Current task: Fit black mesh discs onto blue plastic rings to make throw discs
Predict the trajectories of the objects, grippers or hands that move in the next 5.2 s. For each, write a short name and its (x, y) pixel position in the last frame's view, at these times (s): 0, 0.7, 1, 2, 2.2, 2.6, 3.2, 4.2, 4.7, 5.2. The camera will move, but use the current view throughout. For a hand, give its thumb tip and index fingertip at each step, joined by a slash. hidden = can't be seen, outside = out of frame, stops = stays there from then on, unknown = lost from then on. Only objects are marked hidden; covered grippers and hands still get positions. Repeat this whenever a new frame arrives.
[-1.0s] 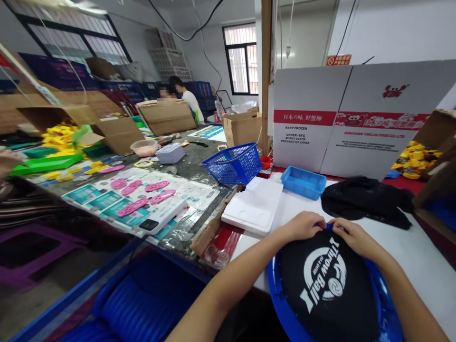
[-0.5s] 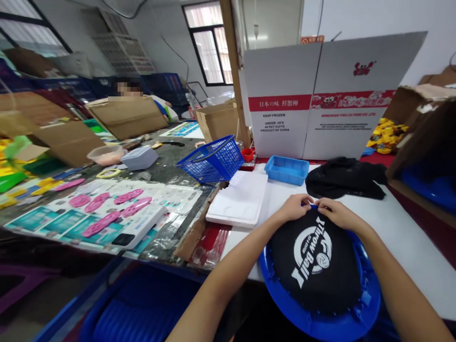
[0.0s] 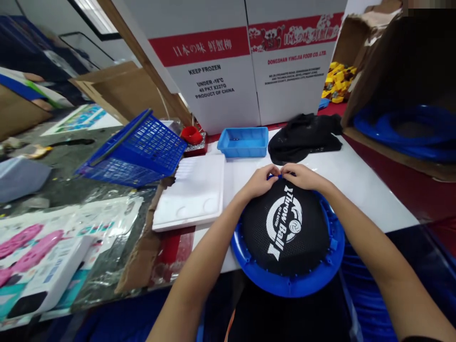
blue plastic ring with black mesh disc: (288, 228) (287, 227) (286, 227) (285, 231) (284, 230) (284, 231) (283, 229) (283, 230) (283, 230) (278, 225)
left hand: (275, 178)/(279, 175) (275, 177)/(272, 172) (273, 178)/(273, 175) (262, 182)/(267, 180) (262, 185)/(266, 185) (259, 184)/(263, 185) (261, 186)/(261, 184) (266, 187)/(265, 187) (270, 188)/(275, 186) (291, 214)/(292, 187)
right hand: (283, 175)/(281, 179) (277, 179)/(278, 181) (277, 177)/(277, 181) (280, 183)/(279, 185) (279, 186)/(275, 185) (279, 186)/(274, 188) (278, 185)/(275, 187) (278, 184)/(275, 187) (279, 184)/(274, 186) (361, 141)/(367, 130)

